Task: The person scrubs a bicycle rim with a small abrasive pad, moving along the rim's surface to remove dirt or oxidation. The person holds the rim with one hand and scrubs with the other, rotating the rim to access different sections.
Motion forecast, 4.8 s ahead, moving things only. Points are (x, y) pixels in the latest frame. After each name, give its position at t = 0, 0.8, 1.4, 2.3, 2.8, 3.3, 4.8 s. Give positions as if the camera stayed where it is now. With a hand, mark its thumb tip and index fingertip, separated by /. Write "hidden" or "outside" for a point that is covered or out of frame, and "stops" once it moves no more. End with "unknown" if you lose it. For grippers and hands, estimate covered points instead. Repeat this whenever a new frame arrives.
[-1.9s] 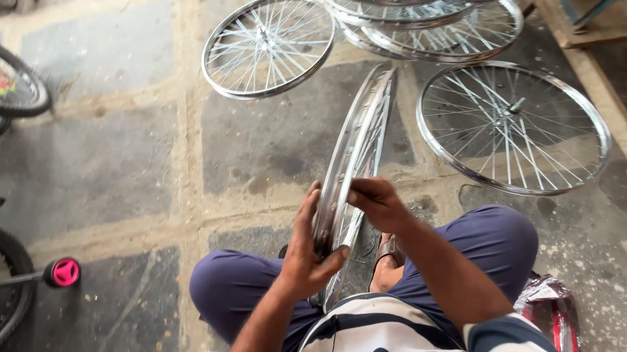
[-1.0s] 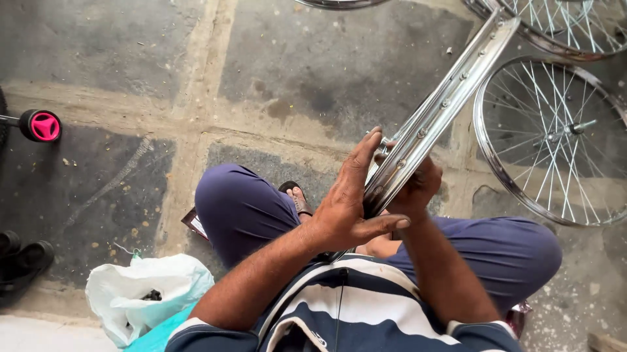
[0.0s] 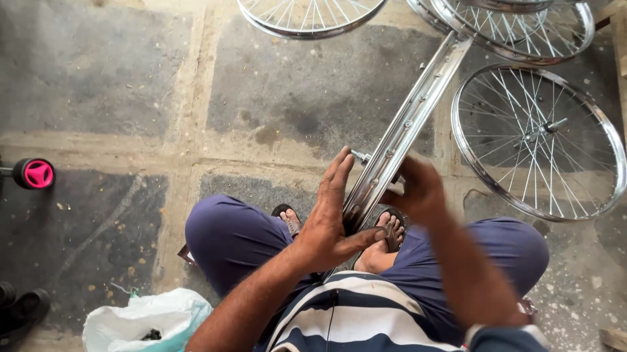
chrome spoked bicycle wheel rim: (397, 145) (400, 141) (408, 150) (409, 146) (399, 158) (416, 142) (413, 145)
small gray abrasive pad: (397, 177) hidden hidden (396, 192) (396, 189) (397, 186) (387, 186)
left hand: (382, 236)/(346, 158) (384, 235)/(348, 158) (388, 243)/(359, 165) (385, 238)/(354, 162) (401, 206)/(375, 119) (380, 224)/(374, 157) (385, 228)/(365, 159)
right hand: (370, 185)/(372, 158) (382, 195)/(372, 169) (403, 194)/(390, 170) (381, 201)/(363, 175) (393, 188)/(384, 172) (391, 187)/(390, 175) (366, 196)/(357, 177)

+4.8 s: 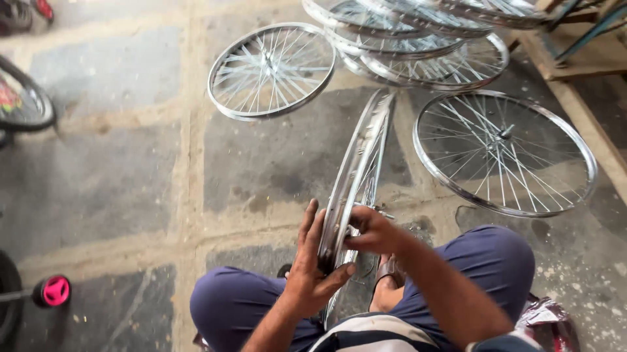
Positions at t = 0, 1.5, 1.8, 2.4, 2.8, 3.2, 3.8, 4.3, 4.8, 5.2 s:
chrome spoked bicycle wheel rim: (355, 191) (355, 235) (328, 238) (306, 226) (310, 230) (311, 232) (310, 237) (315, 238) (316, 236) (314, 224)
small gray abrasive pad: (352, 231) (355, 233) hidden hidden hidden (321, 272) hidden hidden hidden hidden
left hand: (352, 268)/(320, 212) (354, 254)/(332, 196) (345, 189)/(329, 142) (324, 174)/(303, 131) (326, 179)/(305, 135) (329, 179)/(306, 137) (326, 188)/(310, 148) (328, 187)/(313, 146) (334, 184)/(306, 142) (324, 184)/(307, 138)
right hand: (336, 244)/(325, 230) (357, 243)/(354, 218) (343, 260)/(339, 244) (289, 256)/(286, 232) (300, 271)/(293, 254) (304, 256)/(309, 237) (321, 288)/(307, 268) (294, 276)/(292, 260) (319, 266)/(316, 246) (328, 279)/(319, 265)

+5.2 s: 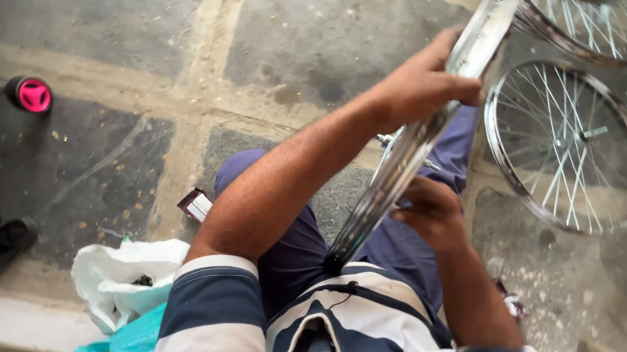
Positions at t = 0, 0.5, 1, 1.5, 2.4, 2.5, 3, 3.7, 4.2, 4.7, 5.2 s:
chrome spoked bicycle wheel rim: (419, 137) (426, 143) (418, 138) (417, 148) (417, 150) (418, 145) (413, 149) (420, 153) (428, 148) (422, 149) (419, 154)
left hand: (476, 93)/(469, 23) (485, 72)/(476, 62) (465, 54)/(472, 57) (477, 62)/(473, 59) (476, 68)/(469, 63) (480, 66)/(472, 63) (469, 64)/(468, 62) (481, 70)/(477, 64) (478, 73)/(475, 66) (477, 67)/(473, 59) (486, 68)/(480, 64)
right hand: (404, 201)/(402, 183) (410, 185)/(407, 164) (403, 201)/(395, 169) (397, 200)/(389, 172) (396, 182)/(398, 167) (380, 189)/(375, 171) (385, 186)/(397, 162) (388, 189)/(401, 164) (376, 185)/(385, 167) (378, 193)/(401, 192) (384, 193)/(385, 164)

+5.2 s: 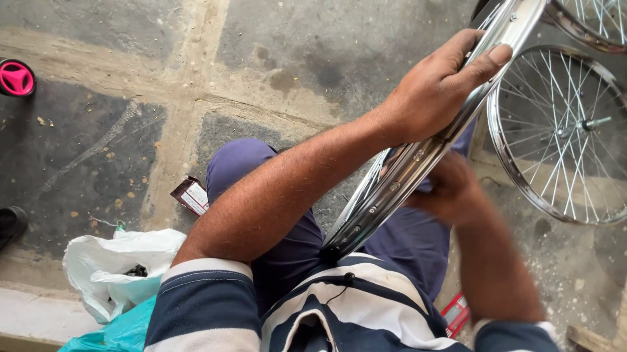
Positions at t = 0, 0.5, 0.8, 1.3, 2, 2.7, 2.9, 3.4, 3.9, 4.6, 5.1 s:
chrome spoked bicycle wheel rim: (426, 145) (428, 140) (433, 143) (438, 131) (444, 133) (430, 139) (435, 137) (437, 137) (442, 133) (437, 138) (432, 139)
left hand: (505, 52)/(496, 47) (497, 52)/(495, 38) (500, 67)/(492, 52) (496, 56)/(495, 55) (496, 62)/(479, 85) (491, 53)/(477, 77) (492, 54)/(478, 76) (497, 58)/(474, 85) (491, 52)/(478, 83) (492, 59)/(471, 89) (509, 50)/(505, 11)
right hand: (388, 186)/(390, 155) (383, 174)/(386, 157) (412, 205)/(396, 180) (401, 209)/(401, 192) (394, 187)/(421, 178) (405, 199)/(390, 173) (400, 177)/(413, 158) (412, 205)/(402, 177) (385, 166)/(396, 152) (405, 199)/(413, 174) (395, 192)/(410, 171)

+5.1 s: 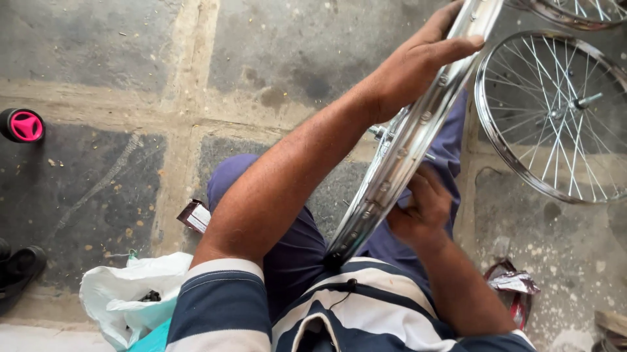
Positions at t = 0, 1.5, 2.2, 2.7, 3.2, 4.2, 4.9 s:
left hand: (474, 37)/outside (447, 43)/(448, 60) (454, 47)/(452, 63) (455, 48)/(454, 58) (448, 50)/(448, 60) (448, 48)/(447, 61) (462, 43)/outside
right hand: (382, 188)/(394, 167) (379, 175)/(377, 151) (408, 186)/(393, 158) (384, 170)/(378, 149) (384, 157)/(403, 143) (371, 166)/(380, 148) (405, 176)/(399, 162)

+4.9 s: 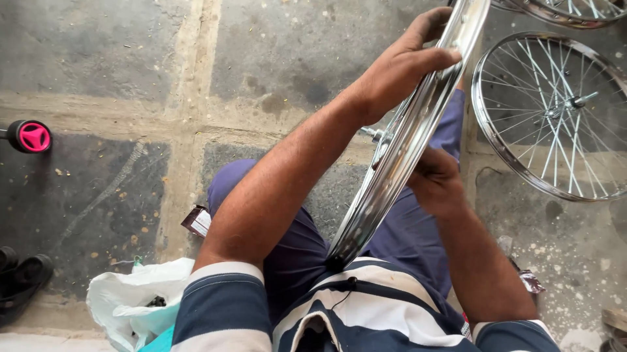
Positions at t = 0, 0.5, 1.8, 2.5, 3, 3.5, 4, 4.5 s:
left hand: (451, 55)/(449, 14) (445, 69)/(441, 85) (430, 61)/(435, 71) (429, 61)/(425, 84) (434, 67)/(425, 93) (435, 66)/(429, 91) (443, 56)/(437, 62) (431, 49)/(434, 64)
right hand: (402, 184)/(396, 170) (403, 189)/(397, 171) (380, 173)/(385, 152) (382, 179)/(399, 162) (389, 203)/(375, 176) (363, 184)/(371, 169) (387, 175)/(406, 159) (414, 196)/(418, 179)

